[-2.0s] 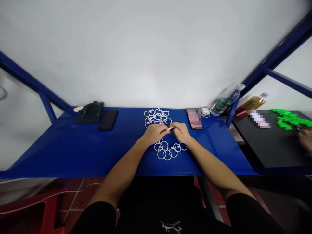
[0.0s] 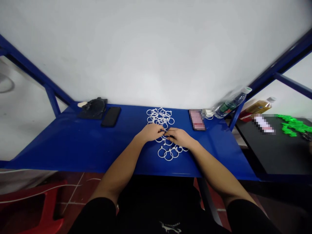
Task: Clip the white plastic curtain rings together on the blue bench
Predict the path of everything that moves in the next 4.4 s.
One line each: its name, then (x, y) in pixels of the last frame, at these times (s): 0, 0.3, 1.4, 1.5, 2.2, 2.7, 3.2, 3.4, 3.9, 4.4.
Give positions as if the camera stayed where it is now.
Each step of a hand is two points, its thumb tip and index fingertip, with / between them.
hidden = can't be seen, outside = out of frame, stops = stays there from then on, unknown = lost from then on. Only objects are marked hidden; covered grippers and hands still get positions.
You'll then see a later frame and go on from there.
white plastic curtain ring: (160, 138) (163, 136) (169, 131) (170, 131) (165, 125) hidden hidden hidden hidden hidden
white plastic curtain ring: (160, 144) (160, 144) (160, 144) (160, 144) (160, 144) (160, 144) (156, 141) (160, 137) (168, 132) (170, 130)
left hand: (162, 132)/(164, 133) (165, 134)/(163, 135) (168, 127)/(167, 131) (169, 127)/(168, 131) (163, 120)/(162, 122) (161, 138)/(163, 137) (159, 140)/(159, 137) (160, 132)/(160, 135) (166, 129)/(167, 130) (168, 128)/(169, 128)
right hand: (168, 137)/(164, 137) (168, 136)/(166, 136) (172, 130)/(171, 133) (174, 130)/(171, 133) (172, 127)/(170, 121) (171, 128)/(168, 126) (170, 130)/(168, 129) (169, 130)/(168, 128) (171, 130)/(170, 132) (175, 129)/(169, 129)

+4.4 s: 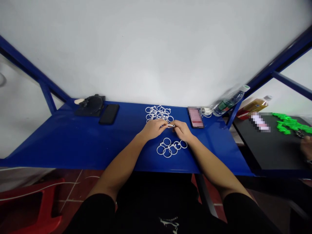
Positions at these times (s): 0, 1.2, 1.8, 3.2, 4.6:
white plastic curtain ring: (167, 142) (168, 127) (168, 128) (168, 128) hidden
white plastic curtain ring: (161, 150) (161, 150) (161, 150) (161, 150) (164, 133)
right hand: (174, 127)/(168, 127) (171, 128)/(169, 125) (170, 127)/(172, 130) (169, 129)/(172, 131) (166, 129)/(165, 125)

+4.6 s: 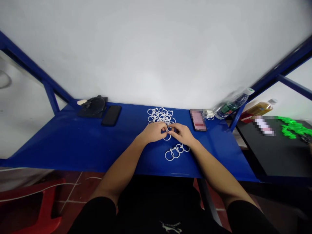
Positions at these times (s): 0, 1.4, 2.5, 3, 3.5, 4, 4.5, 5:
white plastic curtain ring: (167, 136) (166, 125) hidden hidden hidden hidden hidden hidden
white plastic curtain ring: (169, 155) (169, 155) (174, 128) (163, 120) hidden hidden hidden hidden
white plastic curtain ring: (175, 153) (175, 153) (175, 153) (175, 153) (162, 149) (162, 156) (170, 134) (170, 134)
white plastic curtain ring: (179, 149) (179, 149) (179, 149) (179, 149) (179, 149) (175, 149) (178, 141) (174, 138)
left hand: (166, 133)/(167, 132) (166, 124)/(166, 123) (170, 125)/(169, 128) (160, 118)/(161, 115) (175, 146)/(170, 140) (163, 157)/(163, 145) (168, 131)/(167, 132) (168, 130)/(168, 132)
right hand: (169, 132)/(168, 127) (168, 155)/(166, 148) (174, 126)/(174, 135) (172, 140)/(172, 134) (174, 136)/(174, 137) (176, 149)/(176, 140) (176, 138)/(174, 137) (175, 133)/(173, 135)

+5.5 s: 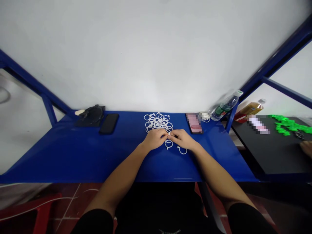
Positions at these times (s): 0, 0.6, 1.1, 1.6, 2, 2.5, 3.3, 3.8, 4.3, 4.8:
white plastic curtain ring: (168, 135) (158, 127) hidden hidden hidden hidden hidden hidden hidden hidden
white plastic curtain ring: (169, 143) (169, 143) (168, 141) (169, 135) (170, 132) (161, 129) hidden hidden hidden hidden
white plastic curtain ring: (183, 150) (183, 150) (183, 150) (183, 150) (183, 150) (183, 150) (170, 136) (171, 133) hidden hidden
left hand: (167, 135)/(166, 137) (155, 123)/(156, 123) (165, 130)/(164, 131) (167, 132)/(166, 136) (167, 129)/(167, 135) (159, 125)/(157, 128) (170, 133)/(167, 140) (171, 132)/(169, 139) (161, 130)/(156, 120) (162, 142)/(158, 118)
right hand: (168, 137)/(174, 140) (168, 139)/(168, 137) (169, 138)/(169, 139) (168, 134)/(171, 138) (171, 129)/(173, 136) (179, 144)/(178, 139) (171, 133)/(173, 137) (171, 128)/(174, 136) (164, 136)/(166, 121) (160, 130)/(162, 117)

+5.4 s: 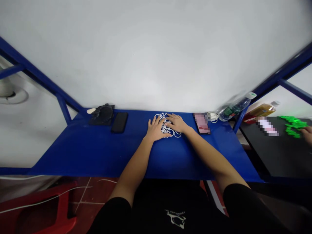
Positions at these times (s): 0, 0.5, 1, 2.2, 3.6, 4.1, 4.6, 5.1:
white plastic curtain ring: hidden hidden hidden (180, 134) (177, 134) (177, 135) (178, 135) (175, 144)
left hand: (171, 135)/(165, 118) (172, 135)/(166, 120) (171, 136)/(167, 121) (172, 134)/(166, 121) (176, 132)/(177, 131) (178, 133)/(178, 133) (178, 133)/(177, 134) (177, 139)/(176, 141)
right hand: (165, 124)/(165, 118) (171, 132)/(172, 118) (172, 130)/(171, 119) (180, 137)/(179, 134) (179, 138)/(174, 130) (180, 134)/(176, 133) (180, 134)/(177, 134) (181, 130)/(180, 128)

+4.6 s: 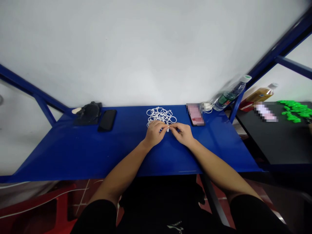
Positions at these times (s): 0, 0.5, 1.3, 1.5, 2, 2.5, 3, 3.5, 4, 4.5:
white plastic curtain ring: (168, 129) (165, 138) (167, 145) (167, 145) (167, 145) (167, 145) (167, 145) (167, 145) (167, 145) (168, 152)
white plastic curtain ring: hidden hidden (172, 126) (173, 129) (171, 131) (169, 129) (171, 129) (170, 129) (171, 140) (175, 145)
left hand: (168, 126)/(167, 128) (167, 133)/(167, 135) (165, 132)/(164, 129) (166, 132)/(164, 127) (168, 130)/(168, 131) (169, 129)/(168, 129) (169, 129)/(168, 130) (169, 129)/(168, 130) (172, 148)/(171, 137) (175, 152)/(173, 147)
right hand: (171, 128)/(167, 127) (173, 124)/(172, 122) (171, 129)/(171, 126) (172, 130)/(171, 130) (170, 131)/(169, 132) (170, 129)/(169, 129) (171, 129)/(171, 129) (171, 129)/(170, 130) (173, 126)/(171, 126) (173, 127)/(171, 121)

